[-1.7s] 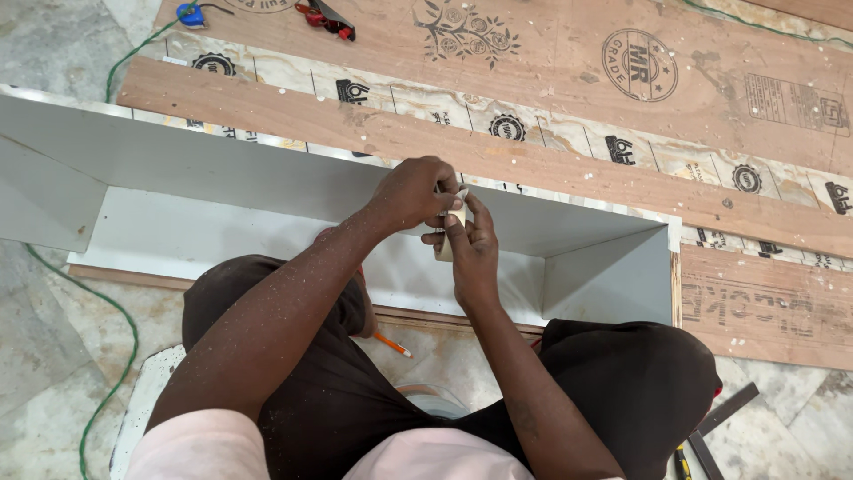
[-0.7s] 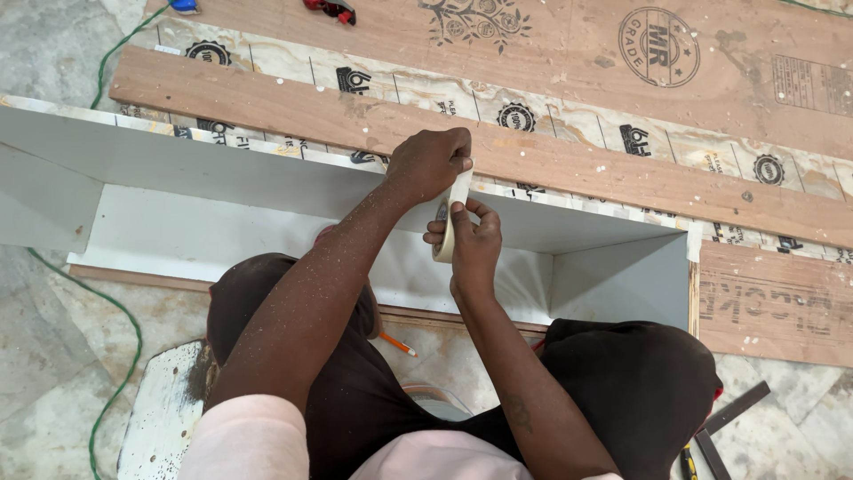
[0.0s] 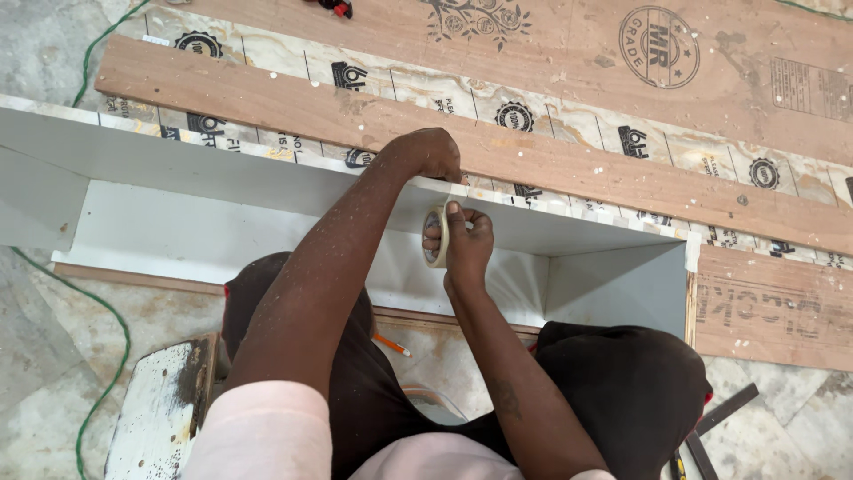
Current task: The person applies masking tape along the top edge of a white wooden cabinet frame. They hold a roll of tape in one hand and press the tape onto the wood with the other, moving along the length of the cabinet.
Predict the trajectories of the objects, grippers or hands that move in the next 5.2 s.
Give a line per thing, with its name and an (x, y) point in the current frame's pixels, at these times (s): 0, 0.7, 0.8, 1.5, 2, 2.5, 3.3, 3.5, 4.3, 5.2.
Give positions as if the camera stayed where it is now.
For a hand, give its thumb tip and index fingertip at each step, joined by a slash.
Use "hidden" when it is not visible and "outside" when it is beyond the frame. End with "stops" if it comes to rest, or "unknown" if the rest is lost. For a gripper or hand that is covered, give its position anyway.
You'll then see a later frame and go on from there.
roll of masking tape: (437, 233) (441, 231) (441, 232) (421, 227) (424, 253) (433, 234) (426, 225) (424, 227) (418, 229) (416, 223)
left hand: (453, 187)/(445, 178) (473, 198)/(461, 181) (472, 197)/(458, 180) (464, 201)/(456, 176) (460, 199)/(463, 154) (450, 196)/(436, 188) (455, 158)/(442, 154) (455, 160)/(441, 155) (451, 182)/(433, 169) (436, 191)/(435, 168)
right hand: (453, 202)/(457, 213) (462, 195)/(462, 207) (462, 195)/(460, 206) (453, 207)/(444, 204) (424, 234)/(430, 220) (442, 214)/(471, 181) (439, 196)/(447, 198) (436, 196)/(445, 198) (437, 191)/(435, 204) (443, 191)/(437, 193)

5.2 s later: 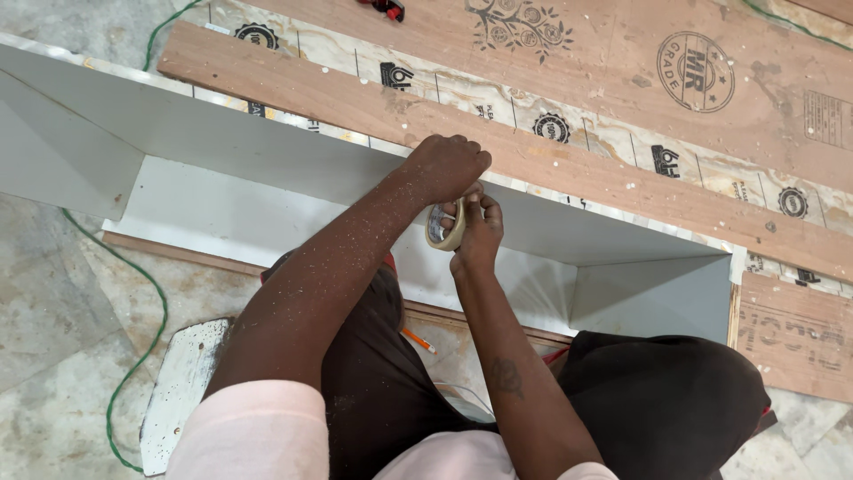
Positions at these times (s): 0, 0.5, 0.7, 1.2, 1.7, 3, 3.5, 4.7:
roll of masking tape: (446, 221) (406, 240) (448, 262) (764, 290) (754, 272) (577, 245) (563, 242) (551, 245)
white wooden cabinet frame: (363, 220) (363, 220) (363, 220) (388, 226) (427, 226) (447, 238) stops
left hand: (470, 191)/(469, 169) (473, 192)/(476, 164) (458, 191)/(470, 161) (430, 162)/(443, 145) (423, 170)/(420, 147) (586, 214)/(573, 205) (592, 187)/(580, 182) (585, 179)/(569, 175)
right hand: (475, 192)/(469, 194) (422, 211)/(415, 213) (435, 264)/(444, 252) (682, 281)/(743, 258) (717, 289)/(762, 263) (579, 235)/(593, 200) (582, 221)/(585, 219) (572, 218)/(568, 215)

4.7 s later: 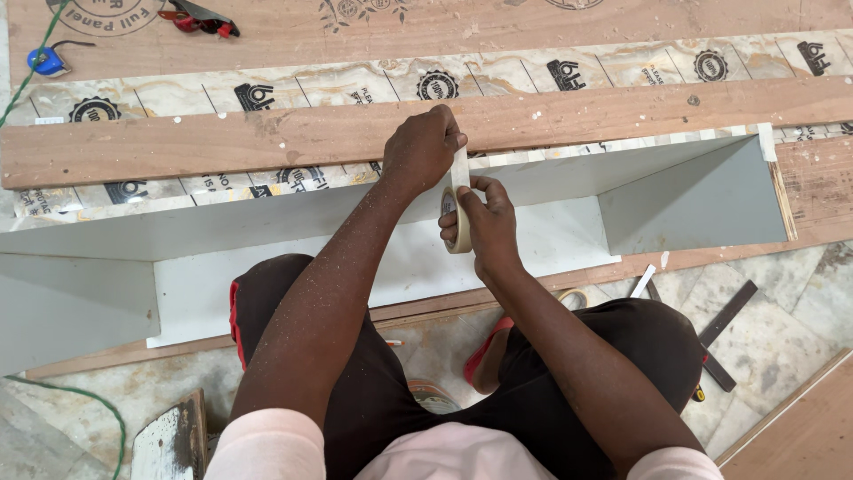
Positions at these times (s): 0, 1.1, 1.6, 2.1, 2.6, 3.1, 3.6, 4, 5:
roll of masking tape: (456, 220) (449, 221) (450, 217) (449, 219) (429, 222) (446, 249) (432, 238) (436, 224) (432, 230)
left hand: (464, 137)/(449, 138) (471, 155)/(445, 160) (471, 166)/(452, 166) (465, 181)/(448, 160) (466, 183)/(448, 163) (448, 189)/(458, 141) (444, 199)/(427, 195) (444, 149)/(431, 151) (453, 170)/(424, 165)
right hand: (463, 186)/(463, 181) (455, 182)/(462, 196) (456, 178)/(461, 192) (460, 180)/(461, 188) (457, 188)/(449, 189) (445, 229)/(447, 216) (432, 219)/(449, 178) (447, 197)/(459, 187) (442, 193)/(448, 200)

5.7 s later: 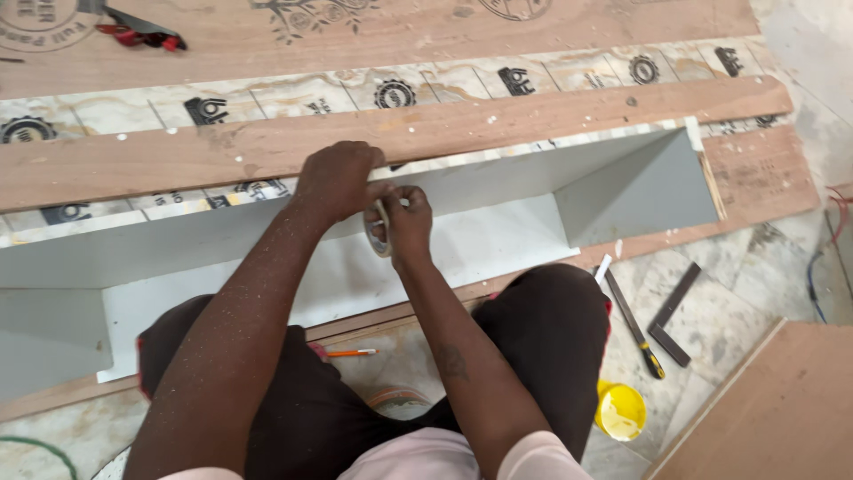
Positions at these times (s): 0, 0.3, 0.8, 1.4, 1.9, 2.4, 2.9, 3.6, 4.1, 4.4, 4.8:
roll of masking tape: (378, 225) (378, 224) (357, 246) (365, 228) (361, 223) (364, 225) (359, 232) (358, 235) (358, 231) (336, 246) (344, 252)
left hand: (394, 190)/(375, 170) (388, 185)/(369, 168) (384, 190)/(373, 168) (376, 194)/(359, 181) (367, 154)/(352, 156) (371, 160)/(357, 159) (367, 176)/(358, 172) (366, 196)/(349, 182) (365, 195)/(348, 170) (363, 195)/(349, 169) (342, 201)/(323, 171)
right hand: (390, 185)/(389, 193) (387, 186)/(378, 189) (381, 213)/(370, 214) (354, 207)/(366, 172) (364, 195)/(382, 185) (367, 197)/(374, 195) (364, 193)/(370, 203) (368, 187)/(370, 202) (372, 191)/(360, 196) (358, 209)/(349, 211) (332, 239)/(345, 212)

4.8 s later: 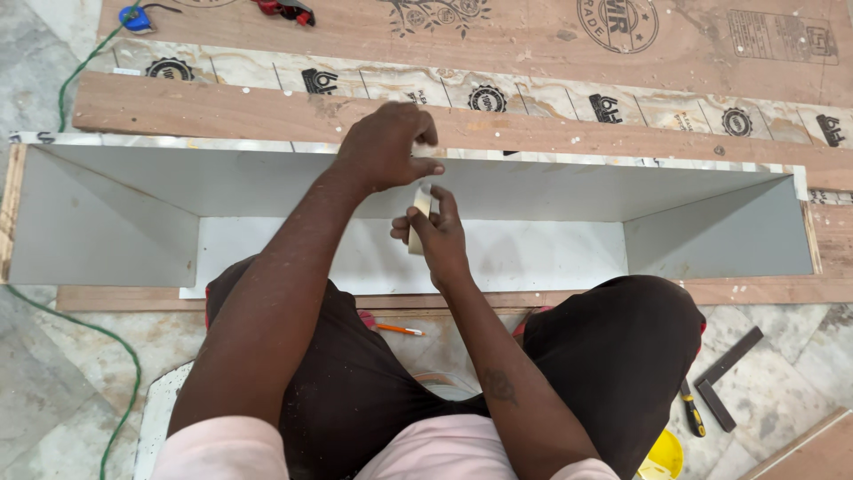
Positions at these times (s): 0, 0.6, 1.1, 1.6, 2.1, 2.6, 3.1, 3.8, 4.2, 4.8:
roll of masking tape: (418, 224) (417, 202) (412, 200) (416, 203) (408, 211) (412, 211) (406, 213) (370, 240) (527, 167) (567, 165)
white wooden cabinet frame: (413, 220) (413, 220) (413, 220) (413, 220) (413, 220) (413, 220) (413, 220) (413, 220) (426, 230) (444, 246)
left hand: (434, 174)/(423, 145) (431, 168)/(413, 160) (433, 138)/(414, 140) (434, 136)/(415, 138) (436, 155)/(413, 152) (435, 153)/(414, 151) (426, 173)/(415, 154) (413, 176)/(410, 151) (347, 184)/(343, 162) (340, 197)/(318, 181)
right hand: (413, 209)/(426, 188) (417, 180)/(447, 156) (422, 174)/(433, 176) (421, 176)/(433, 175) (420, 177)/(429, 184) (422, 174)/(429, 187) (422, 175)/(422, 182) (370, 208)/(365, 209) (525, 185)/(525, 159) (564, 174)/(601, 134)

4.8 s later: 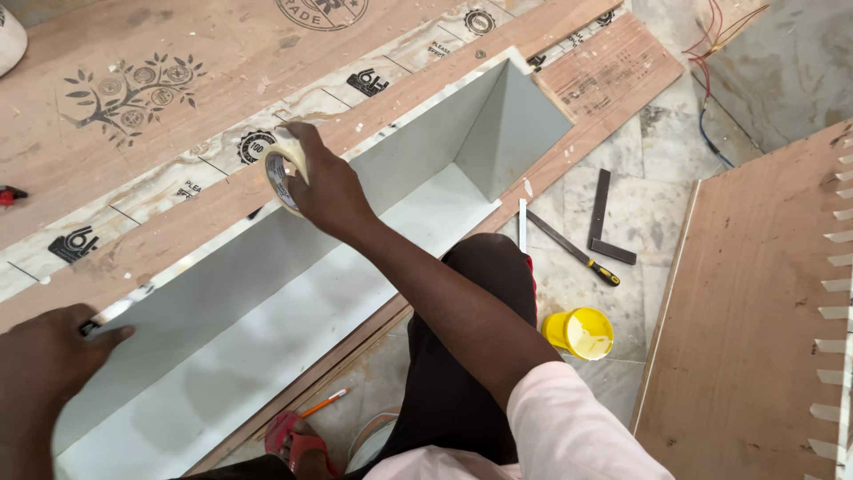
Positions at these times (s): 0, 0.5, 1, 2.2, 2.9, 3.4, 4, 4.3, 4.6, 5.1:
roll of masking tape: (285, 171) (357, 110) (287, 230) (294, 253) (300, 253) (299, 252) (292, 246) (296, 246) (292, 246) (294, 253)
white wooden cabinet frame: (260, 307) (329, 237) (339, 239) stops
left hand: (128, 335)/(93, 337) (247, 235)/(221, 227) (271, 191)/(259, 180) (258, 175)/(248, 180) (259, 176)/(251, 182) (269, 184)/(259, 188) (271, 187)/(248, 204) (283, 214)/(263, 203) (283, 208)/(263, 199) (279, 217)/(258, 208)
right hand: (292, 179)/(288, 124) (374, 81)/(357, 69) (276, 210)/(267, 177) (276, 217)/(278, 224) (277, 215)/(281, 226) (278, 215)/(284, 226) (277, 214)/(279, 226) (282, 215)/(276, 222) (282, 211)/(275, 222) (284, 219)/(277, 224)

